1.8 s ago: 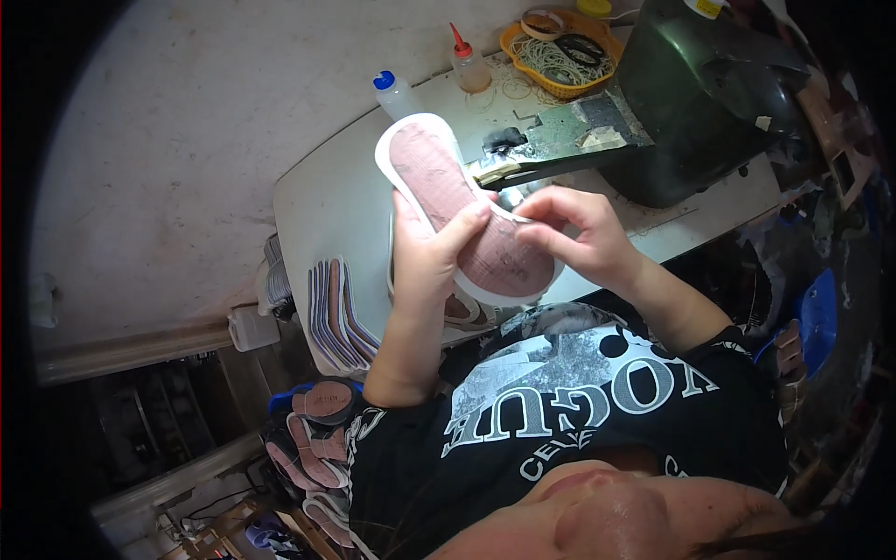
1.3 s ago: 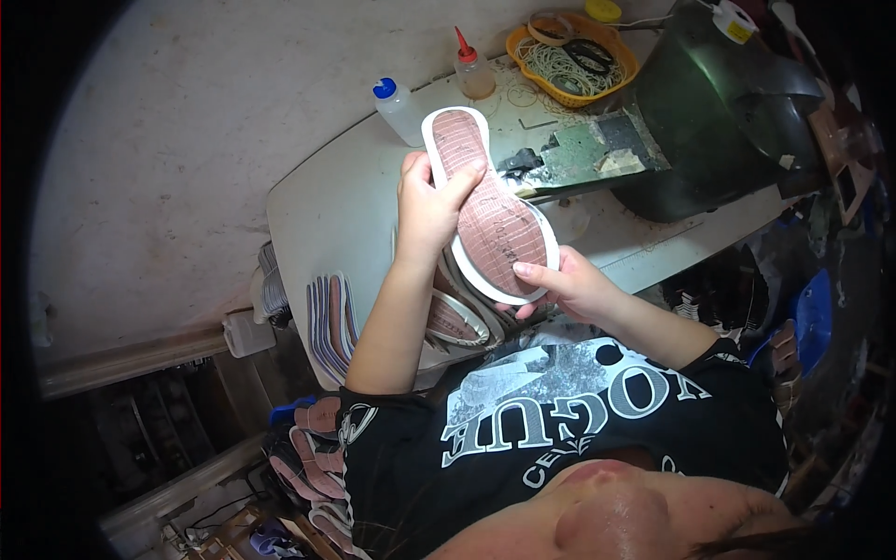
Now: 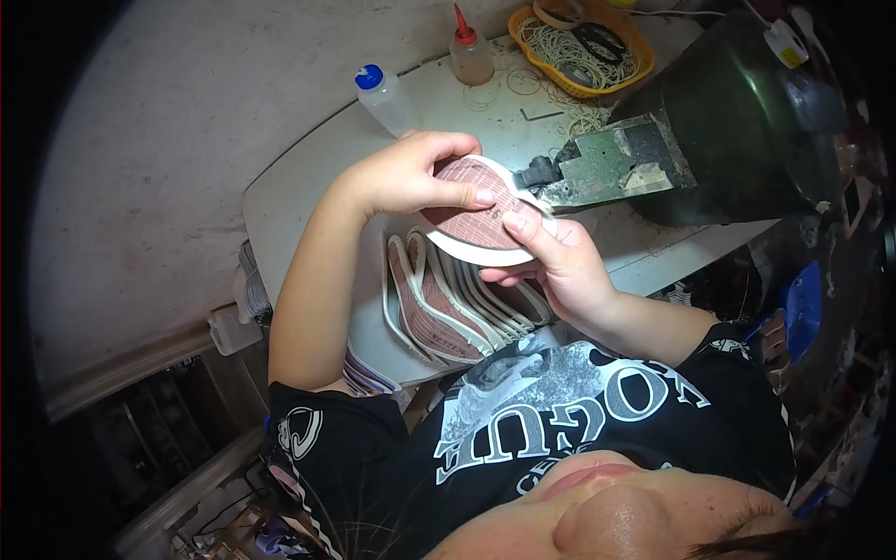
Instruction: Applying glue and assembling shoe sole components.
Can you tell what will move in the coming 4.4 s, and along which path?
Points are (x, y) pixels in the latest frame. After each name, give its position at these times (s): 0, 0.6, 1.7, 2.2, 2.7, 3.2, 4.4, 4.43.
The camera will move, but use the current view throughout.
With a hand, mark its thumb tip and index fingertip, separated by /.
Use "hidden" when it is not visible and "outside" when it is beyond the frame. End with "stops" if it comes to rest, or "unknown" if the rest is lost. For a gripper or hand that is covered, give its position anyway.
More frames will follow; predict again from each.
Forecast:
pink insole with white edging: (479, 218) (454, 233) (517, 261) (508, 266) (539, 334) (560, 325) (585, 327) (587, 328)
left hand: (487, 203)/(475, 176) (474, 202)/(449, 198) (507, 202)/(489, 253) (487, 233)/(470, 264) (537, 321)/(494, 272) (566, 322)/(528, 269) (583, 304)/(577, 252) (586, 305)/(581, 254)
right hand: (514, 215)/(486, 234) (507, 201)/(485, 214) (526, 243)/(508, 241) (517, 258)/(502, 256) (564, 360)/(554, 341) (586, 300)/(592, 290) (624, 274)/(626, 254) (616, 282)/(620, 261)

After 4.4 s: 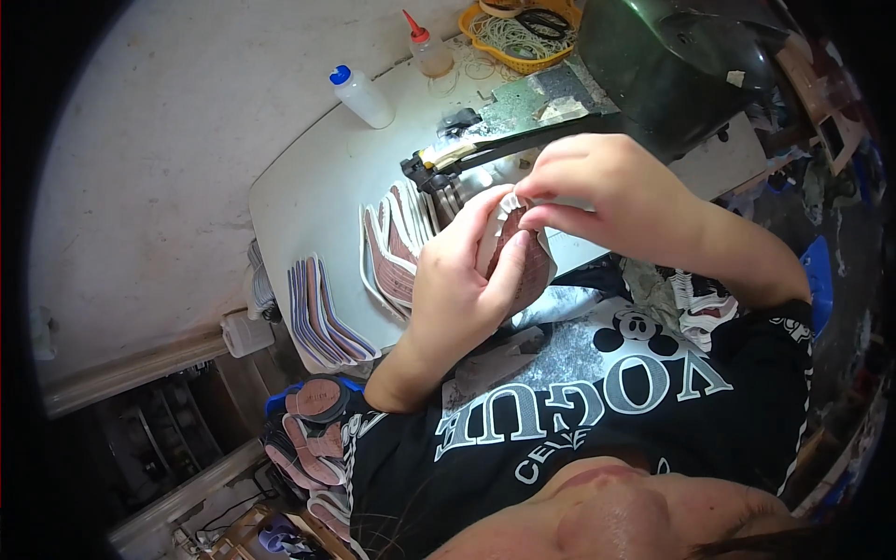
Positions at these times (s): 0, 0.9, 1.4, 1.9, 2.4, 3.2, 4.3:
pink insole with white edging: (524, 258) (533, 266) (530, 281) (532, 286) (520, 284) (479, 301) (393, 281)
white glue bottle with blue cap: (363, 97) (363, 97) (363, 97) (363, 97) (363, 97) (363, 97) (346, 127)
left hand: (521, 236)/(509, 188) (531, 236)/(525, 201) (531, 252)/(533, 224) (531, 267)/(528, 247) (529, 262)/(522, 243) (470, 269)/(468, 238) (353, 251)/(354, 221)
right hand: (543, 206)/(543, 186) (549, 212)/(557, 199) (558, 238)/(581, 238) (543, 225)/(573, 244) (532, 249)/(550, 256) (503, 242)/(512, 233) (372, 129)/(332, 123)

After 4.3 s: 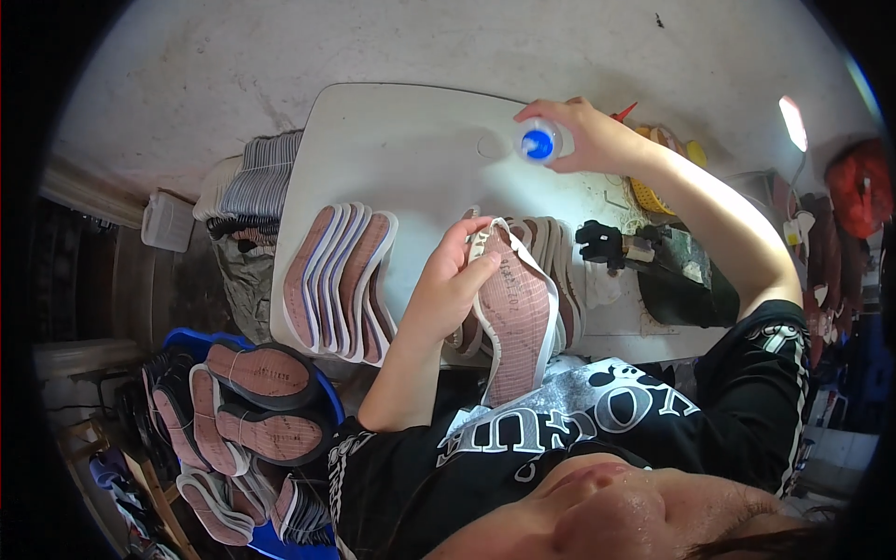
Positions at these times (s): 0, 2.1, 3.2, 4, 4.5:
pink insole with white edging: (514, 311) (517, 317) (599, 369) (628, 376) (623, 370)
white glue bottle with blue cap: (542, 140) (558, 139) stops
left hand: (494, 257)/(497, 225) (499, 248)/(507, 227) (608, 308)/(616, 283) (641, 320)/(647, 303) (637, 313)/(639, 292)
right hand: (556, 162)/(527, 121) (565, 149)/(568, 119) (624, 349)/(658, 279) (649, 367)/(679, 306) (682, 365)/(710, 307)

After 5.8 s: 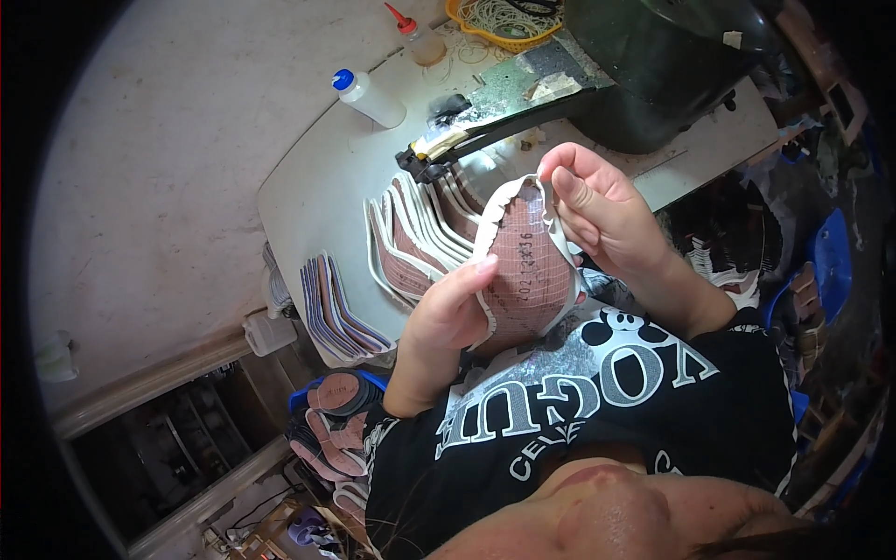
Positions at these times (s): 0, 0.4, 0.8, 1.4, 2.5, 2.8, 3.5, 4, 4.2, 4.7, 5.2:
pink insole with white edging: (524, 269) (472, 240) (448, 265) (443, 268) (449, 281) (458, 284) (473, 262) (476, 248) (469, 205) (415, 232) (401, 233)
left hand: (486, 256)/(540, 223) (507, 296)/(473, 175) (499, 280)/(506, 191) (507, 255)/(486, 197) (498, 317)/(533, 260) (494, 310)/(532, 261) (468, 288)/(544, 238) (475, 255)/(536, 205) (481, 224)/(508, 164) (487, 198)/(455, 115) (493, 196)/(457, 133)
right hand: (559, 178)/(536, 170) (571, 195)/(548, 208) (552, 231)/(548, 228) (540, 230)/(534, 235) (542, 276)/(529, 265) (536, 265)/(517, 255) (527, 221)/(498, 209) (523, 209)/(511, 174) (533, 201)/(530, 149) (528, 203)/(502, 192) (525, 223)/(520, 216)

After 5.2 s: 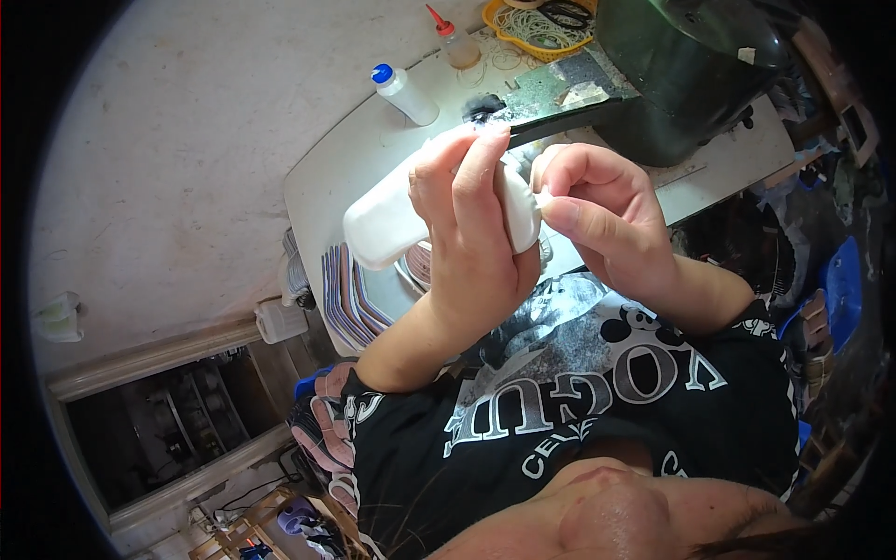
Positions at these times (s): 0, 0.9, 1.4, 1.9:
pink insole with white edging: (434, 213) (470, 230) (503, 245) (476, 249)
left hand: (521, 189)/(493, 125) (526, 259)/(567, 188) (516, 274)/(556, 224) (506, 281)/(552, 218)
right hand: (550, 211)/(545, 205) (568, 226)/(552, 211) (555, 220)/(563, 199) (572, 266)/(551, 235)

